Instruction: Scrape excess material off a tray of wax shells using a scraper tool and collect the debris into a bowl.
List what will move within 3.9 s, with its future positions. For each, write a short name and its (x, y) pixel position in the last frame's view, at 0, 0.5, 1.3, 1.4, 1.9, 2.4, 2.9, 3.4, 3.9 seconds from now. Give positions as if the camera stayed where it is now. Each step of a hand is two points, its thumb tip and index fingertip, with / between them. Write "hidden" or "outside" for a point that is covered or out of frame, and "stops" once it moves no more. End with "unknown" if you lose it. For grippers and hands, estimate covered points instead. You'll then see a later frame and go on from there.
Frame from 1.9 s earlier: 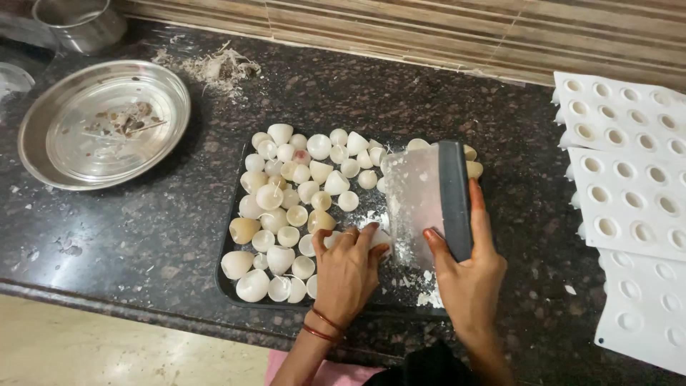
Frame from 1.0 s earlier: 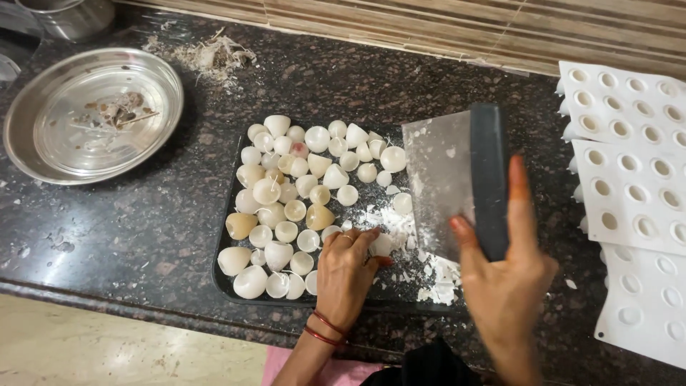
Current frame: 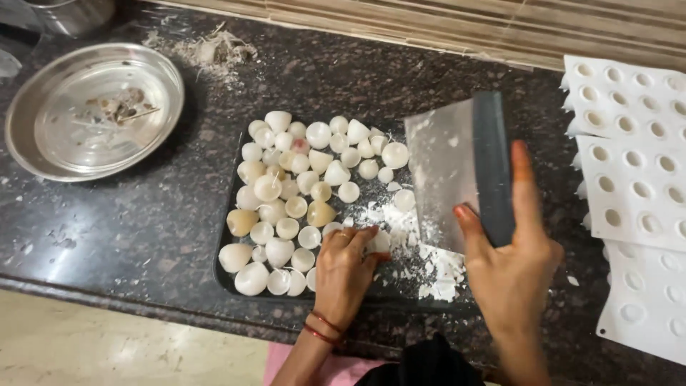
metal bench scraper with dark handle: (461, 174) (476, 168) (433, 189) (460, 177) (478, 170) (454, 200) (449, 199) (450, 196) (412, 210)
white wax lump: (378, 241) (376, 241) (374, 242) (375, 243) (379, 248) (380, 251) (386, 253) (384, 251) (380, 247)
left hand: (383, 255)/(376, 229) (377, 254)/(373, 229) (376, 254)/(369, 230) (379, 256)/(371, 229) (368, 260)/(385, 241) (389, 268)/(367, 237) (391, 274)/(386, 238) (386, 273)/(384, 237) (381, 265)/(375, 231)
right hand: (457, 211)/(514, 153) (465, 206)/(527, 153) (436, 214)/(471, 166) (456, 208)/(517, 152) (470, 202)/(535, 155) (442, 234)/(496, 189) (488, 252)/(454, 193) (487, 198)/(451, 179) (425, 229)/(447, 190)

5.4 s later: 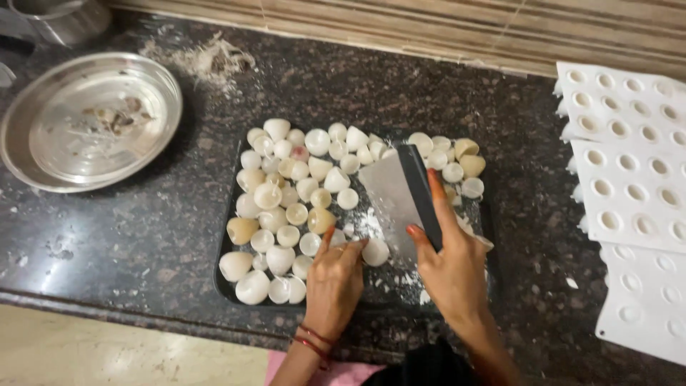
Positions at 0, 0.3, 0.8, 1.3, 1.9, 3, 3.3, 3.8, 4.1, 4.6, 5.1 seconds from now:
metal bench scraper with dark handle: (403, 202) (404, 200) (417, 198) (413, 197) (404, 197) (428, 198) (403, 199) (365, 211) (382, 210) (378, 212) (458, 180)
left hand: (355, 254)/(363, 243) (376, 255)/(366, 231) (374, 255)/(371, 232) (372, 253)/(364, 230) (384, 259)/(375, 228) (382, 263)/(362, 240) (383, 267)/(361, 228) (321, 238)/(293, 211) (323, 242)/(305, 218) (343, 241)/(331, 218) (343, 250)/(333, 228)
right hand: (408, 229)/(435, 173) (408, 228)/(439, 171) (421, 223)/(462, 171) (417, 222)/(459, 165) (405, 221)/(441, 165) (432, 225)/(477, 168) (412, 228)/(443, 169) (381, 244)/(384, 187) (400, 236)/(413, 186) (393, 240)/(403, 187) (466, 212)/(529, 144)

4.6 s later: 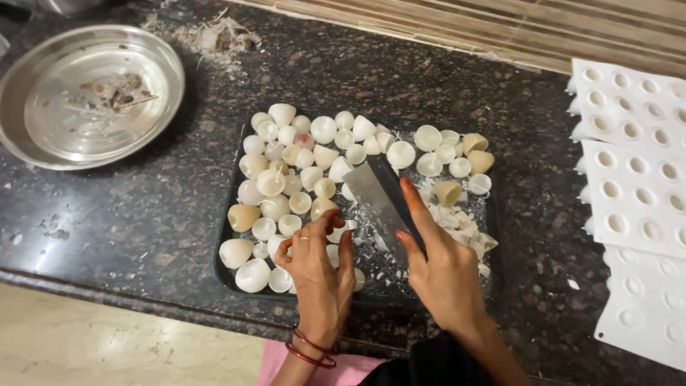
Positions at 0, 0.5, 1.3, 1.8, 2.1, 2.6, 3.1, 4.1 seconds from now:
metal bench scraper with dark handle: (384, 209) (470, 179) (478, 190) (475, 189) (511, 189) (535, 177) (535, 182) (553, 178)
white wax lump: (374, 246) (374, 246) (374, 246) (392, 238) (402, 234) (400, 229) stops
left hand: (347, 237)/(336, 214) (346, 246)/(337, 224) (393, 245)/(382, 224) (396, 235)/(403, 227) (407, 251)/(396, 221) (397, 238)/(394, 223) (397, 238)/(389, 224) (396, 237)/(387, 225)
right hand: (397, 238)/(410, 184) (476, 212)/(546, 144) (483, 215)/(533, 151) (475, 221)/(533, 156) (506, 217)/(577, 152) (496, 207)/(551, 198) (509, 209)/(563, 206) (459, 233)/(499, 237)

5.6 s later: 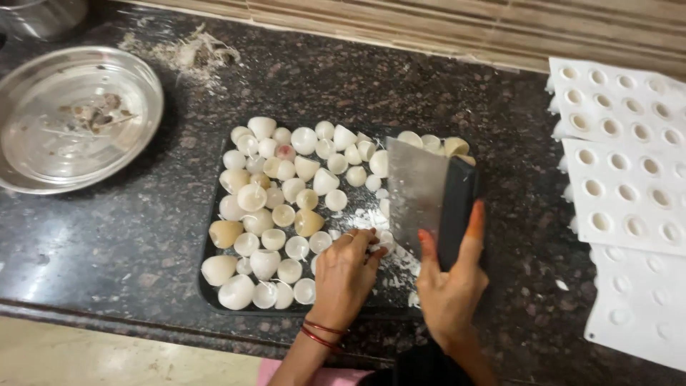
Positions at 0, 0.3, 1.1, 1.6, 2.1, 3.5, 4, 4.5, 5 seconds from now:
metal bench scraper with dark handle: (431, 204) (413, 202) (524, 201) (471, 207) (420, 201) (404, 205) (514, 175) (428, 202) (457, 202)
left hand: (383, 249)/(373, 241) (385, 249)/(374, 241) (403, 257)/(389, 226) (392, 259)/(379, 232) (385, 255)/(376, 239) (389, 254)/(378, 241) (383, 256)/(371, 241) (384, 257)/(371, 242) (378, 260)/(368, 236)
right hand: (423, 234)/(482, 204) (415, 231)/(458, 196) (505, 228)/(597, 197) (463, 234)/(534, 195) (423, 230)/(471, 177) (415, 244)/(438, 201) (500, 206)/(586, 160) (431, 228)/(473, 180) (456, 228)/(518, 176)

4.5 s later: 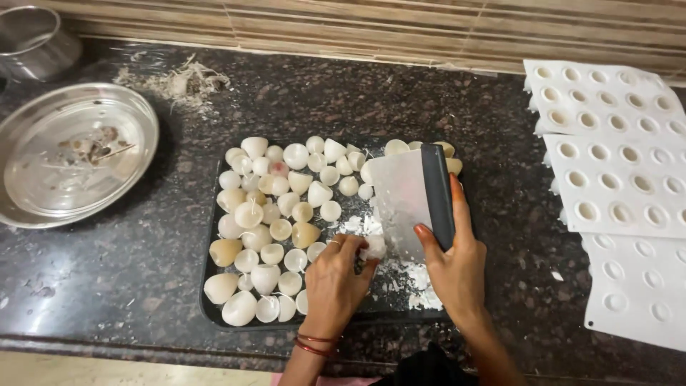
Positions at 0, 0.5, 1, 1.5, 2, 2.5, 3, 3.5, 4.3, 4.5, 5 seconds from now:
metal bench scraper with dark handle: (413, 203) (439, 200) (444, 178) (398, 194) (378, 205) (333, 219) (473, 168) (361, 207) (393, 221) (443, 215) (412, 245)
white wax lump: (372, 248) (365, 251) (363, 249) (366, 250) (364, 252) (364, 251) (364, 251) (365, 255) (375, 259) (378, 261) (381, 261)
left hand: (376, 259)/(362, 245) (370, 262)/(359, 240) (366, 263)/(354, 239) (368, 262)/(355, 246) (371, 260)/(354, 246) (360, 266)/(345, 252) (369, 262)/(352, 246) (363, 266)/(351, 253) (374, 271)/(361, 253) (376, 273)/(366, 251) (388, 276)/(372, 252)
right hand: (418, 227)/(453, 178) (440, 225)/(492, 171) (439, 206)/(503, 157) (410, 221)/(451, 175) (388, 235)/(420, 194) (376, 257)/(363, 227) (444, 216)/(527, 177) (381, 256)/(393, 216) (403, 249)/(411, 212) (447, 245)/(483, 196) (423, 281)/(440, 226)

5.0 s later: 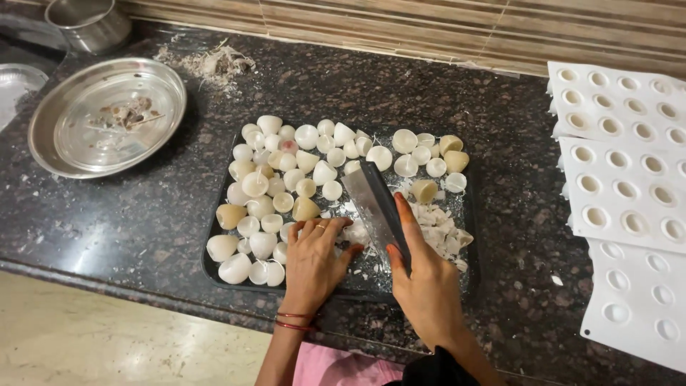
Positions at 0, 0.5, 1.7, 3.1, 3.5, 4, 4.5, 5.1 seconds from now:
metal bench scraper with dark handle: (376, 212) (376, 209) (362, 184) (310, 211) (363, 218) (392, 170) (375, 180) (318, 200)
white wax lump: (355, 233) (347, 227) (338, 228) hidden (345, 231) (346, 230) (344, 231) hidden
left hand: (360, 247)/(347, 222) (355, 241)/(339, 218) (339, 238)/(331, 219) (329, 246)/(329, 234) (341, 242)/(337, 222) (344, 241)/(336, 222) (340, 238)/(334, 224) (332, 239)/(327, 239)
right hand: (385, 250)/(401, 195) (380, 246)/(407, 190) (358, 216)/(400, 180) (337, 249)/(313, 234) (376, 242)/(383, 215) (399, 217)/(451, 180) (381, 211)/(420, 163) (351, 245)/(330, 207)

